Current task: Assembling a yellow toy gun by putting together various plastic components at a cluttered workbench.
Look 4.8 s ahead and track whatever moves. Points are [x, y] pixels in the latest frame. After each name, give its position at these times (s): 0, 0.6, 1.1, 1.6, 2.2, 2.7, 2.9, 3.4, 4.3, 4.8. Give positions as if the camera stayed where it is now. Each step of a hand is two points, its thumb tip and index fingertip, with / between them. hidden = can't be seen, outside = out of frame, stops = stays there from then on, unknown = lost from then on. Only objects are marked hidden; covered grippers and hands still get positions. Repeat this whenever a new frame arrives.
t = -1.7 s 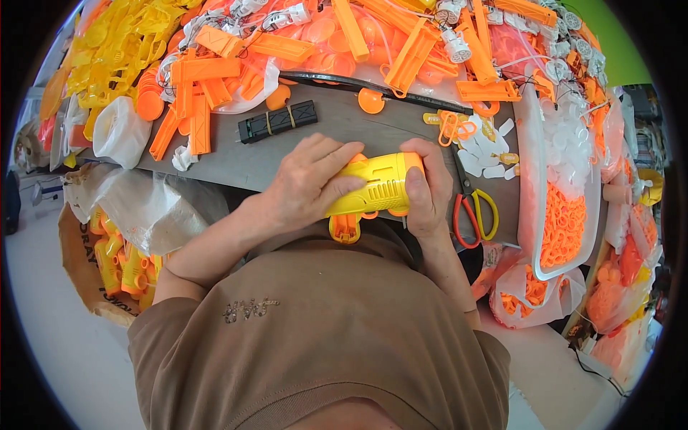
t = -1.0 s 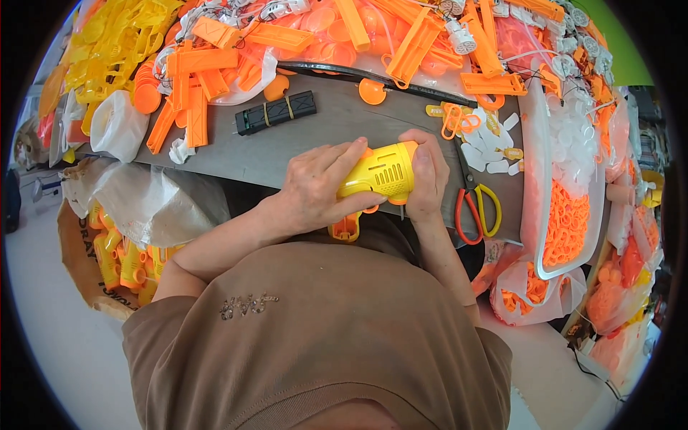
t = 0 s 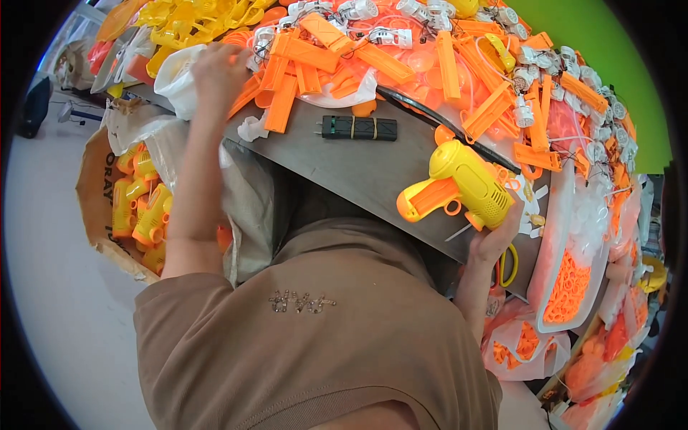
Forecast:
yellow toy gun: [464, 185] [448, 194] [454, 193] [482, 191] [455, 208] [430, 255] [423, 279] [426, 207] [427, 174] [421, 173]
round orange end cap: hidden [231, 59] [295, 76] [445, 147] [416, 175] [382, 234] [378, 260] [394, 181] [394, 160] hidden
left hand: [249, 53]/[240, 52] [232, 58]/[220, 41] [207, 34]/[199, 37] [444, 167]/[447, 135] [435, 208]/[428, 154] [438, 176]/[449, 228] [449, 210]/[453, 236] [421, 196]/[427, 158] [420, 185]/[419, 148] [415, 164]/[423, 149]
right hand: [518, 206]/[503, 189] [504, 204]/[490, 188] [509, 207]/[495, 188] [534, 232]/[526, 207] [512, 235]/[504, 210] [461, 282]/[479, 251] [464, 317]/[477, 285] [485, 193]/[480, 195] [485, 175]/[488, 170] [444, 174]/[443, 170]

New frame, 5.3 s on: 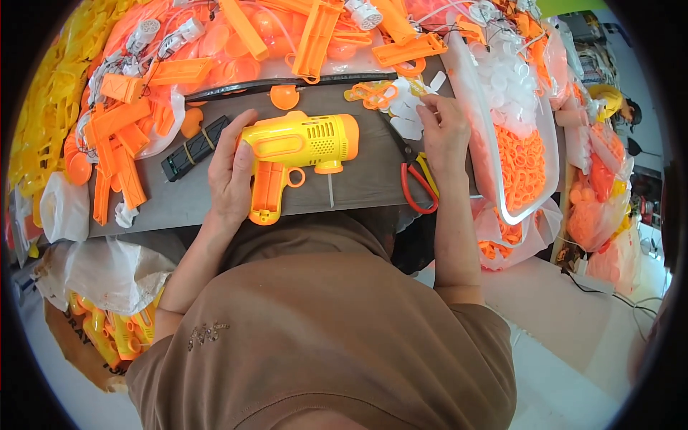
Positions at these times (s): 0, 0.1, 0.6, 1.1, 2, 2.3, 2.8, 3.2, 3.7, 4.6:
yellow toy gun: [296, 145] [295, 146] [304, 143] [304, 143] [276, 146] [272, 146] [280, 145] [308, 140] [318, 155] [298, 157]
round orange end cap: hidden hidden hidden hidden hidden hidden hidden [253, 151] [351, 153] hidden
yellow Bubble sticker: hidden [420, 92] [379, 139] [317, 164] [284, 147] [284, 148] [284, 148] [282, 138] hidden hidden
left hand: [247, 145]/[250, 116] [248, 146]/[251, 117] [274, 164]/[265, 126] [300, 168]/[299, 135] [258, 173]/[262, 152] [258, 172]/[269, 150] [261, 174]/[271, 153] [273, 168]/[257, 134] [223, 148]/[221, 122] [298, 180]/[289, 135]
right hand: [418, 109]/[421, 100] [420, 111]/[424, 102] [396, 139]/[397, 136] [336, 164]/[330, 160] [299, 153]/[290, 119] [290, 156]/[285, 120] [308, 169]/[298, 136] [338, 146]/[360, 91] [250, 178]/[242, 157] [335, 154]/[324, 135]

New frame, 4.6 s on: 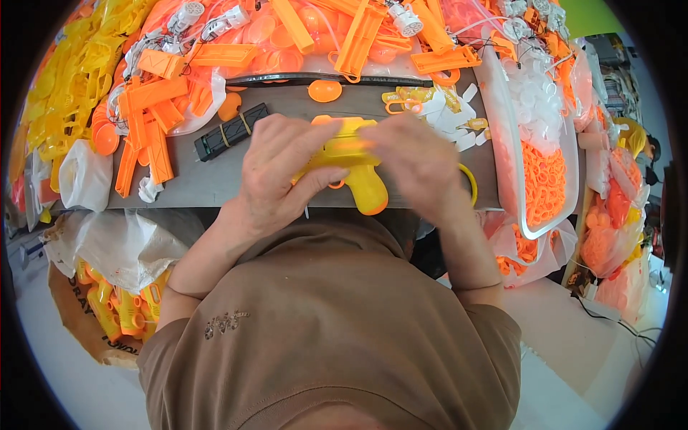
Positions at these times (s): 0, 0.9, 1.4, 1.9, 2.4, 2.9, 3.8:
yellow Bubble sticker: hidden hidden hidden [455, 100] [405, 124] [353, 141] [346, 141]
left hand: [335, 171]/[332, 126] [309, 172]/[323, 139] [301, 170]/[313, 134] [298, 165]/[301, 121] [317, 155]/[320, 114] [307, 173]/[322, 148] [306, 174]/[324, 148]
right hand: [373, 150]/[365, 131] [366, 160]/[355, 137] [446, 106]/[452, 92] [462, 106]/[467, 101] [425, 127]/[421, 119] [380, 142]/[378, 119] [365, 149]/[368, 130]

